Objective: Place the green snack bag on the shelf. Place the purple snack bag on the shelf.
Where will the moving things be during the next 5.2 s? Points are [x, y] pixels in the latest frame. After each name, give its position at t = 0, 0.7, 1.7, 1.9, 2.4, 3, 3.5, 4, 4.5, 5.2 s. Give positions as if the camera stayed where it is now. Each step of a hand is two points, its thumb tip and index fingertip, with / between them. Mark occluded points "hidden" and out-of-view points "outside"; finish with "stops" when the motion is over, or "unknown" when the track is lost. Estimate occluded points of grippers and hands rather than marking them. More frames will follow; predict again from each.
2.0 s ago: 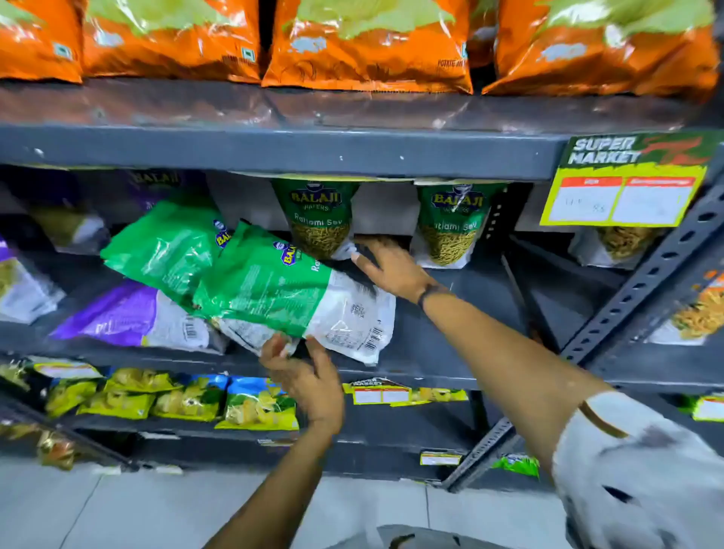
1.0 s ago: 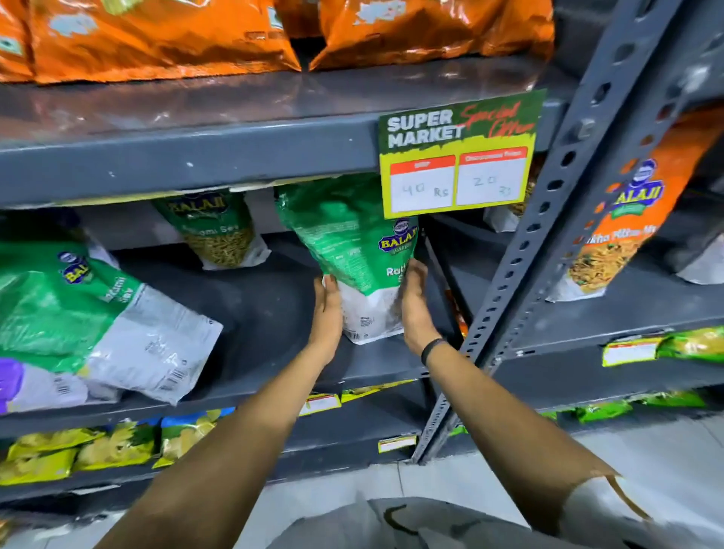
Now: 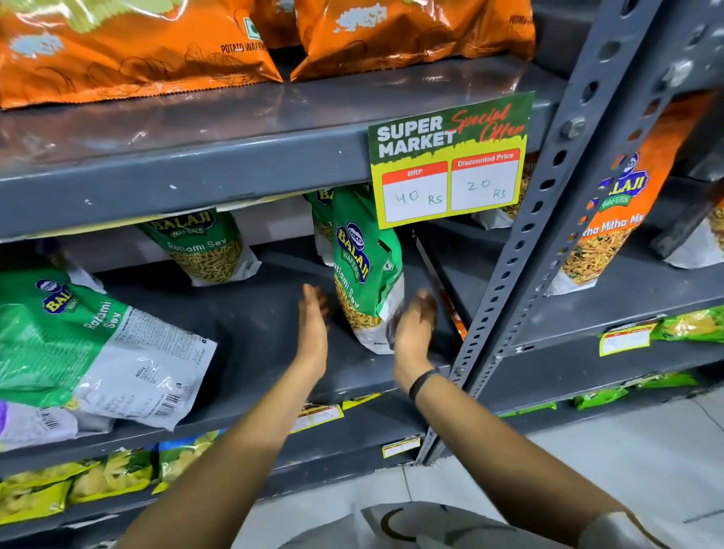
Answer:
green Balaji Ratlami Sev bag: [368, 266] [374, 253] [440, 262] stops
green Balaji Ratlami Sev bag: [77, 349] [77, 349] [73, 339] [93, 325] [183, 287] [186, 301] [191, 295] [187, 283] [175, 286] [175, 286]
purple Balaji Aloo Sev bag: [23, 424] [23, 424] [23, 424] [23, 424] [23, 424] [23, 424] [23, 424] [23, 424] [23, 424] outside
left hand: [306, 287]/[319, 286] [323, 285]/[339, 286] [118, 386]/[127, 381] [122, 368]/[142, 371] [156, 330]/[175, 320] [117, 355]/[170, 333] [138, 289]/[203, 287] [110, 348]/[164, 329] outside outside
right hand: [418, 290]/[416, 293] [418, 276]/[399, 278] [126, 306]/[159, 302] [147, 294]/[173, 299] [236, 309]/[238, 312] [235, 308]/[248, 305] [219, 345]/[229, 336] [254, 285]/[247, 285] [40, 340]/[64, 331] [34, 357]/[67, 351]

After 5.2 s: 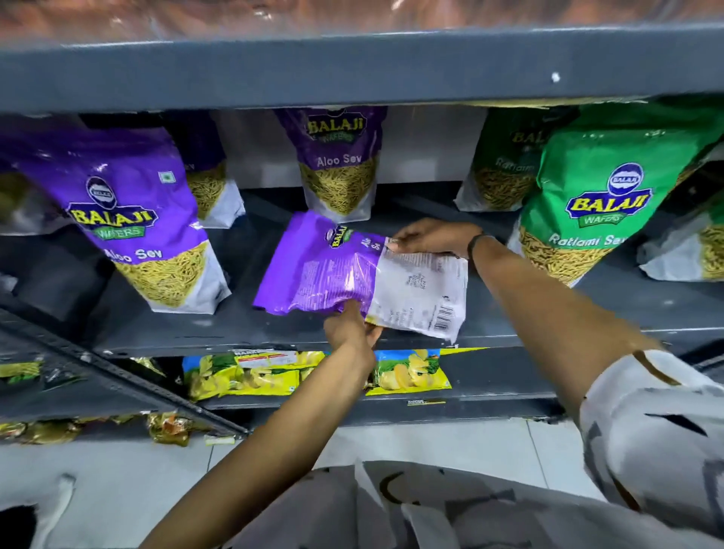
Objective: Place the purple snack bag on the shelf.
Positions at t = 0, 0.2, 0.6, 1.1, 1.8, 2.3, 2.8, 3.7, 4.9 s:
purple Balaji Aloo Sev bag: [362, 277] [350, 244] [358, 212] [357, 210] [358, 219] [359, 216] [350, 217] stops
purple Balaji Aloo Sev bag: [122, 218] [122, 218] [122, 218] [122, 218] [122, 218] [122, 218] [122, 218] [170, 217] [144, 239]
left hand: [357, 301]/[365, 306] [322, 264]/[338, 271] [300, 222]/[312, 235] [283, 217]/[325, 213] [292, 218]/[315, 221] [290, 231]/[340, 237] [286, 269]/[305, 263] [173, 307]/[145, 268] [252, 334]/[250, 311]
right hand: [391, 249]/[393, 251] [401, 238]/[399, 237] [399, 247]/[410, 241] [395, 288]/[393, 286] [415, 286]/[411, 284] [414, 264]/[398, 262] [413, 252]/[407, 252] [187, 308]/[223, 278] [384, 294]/[387, 298]

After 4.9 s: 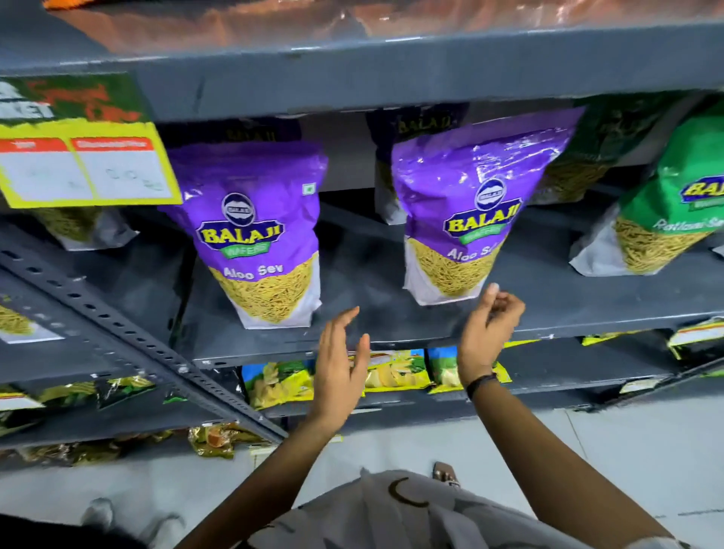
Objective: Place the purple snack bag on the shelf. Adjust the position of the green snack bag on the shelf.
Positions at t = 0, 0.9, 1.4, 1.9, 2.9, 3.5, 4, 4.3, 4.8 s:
green Balaji Ratlami Sev bag: [673, 204] [673, 204] [673, 204] [673, 204] [704, 203] outside stops
purple Balaji Aloo Sev bag: [473, 212] [455, 226] [451, 228] [407, 252] stops
left hand: [364, 336]/[357, 312] [423, 285]/[410, 269] [413, 298]/[400, 286] [563, 302]/[562, 292] [619, 260]/[587, 257] [645, 288]/[638, 289] outside outside outside
right hand: [493, 288]/[490, 293] [476, 287]/[480, 270] [489, 291]/[492, 271] [676, 275]/[677, 277] outside/[684, 243] outside/[710, 254] outside unknown

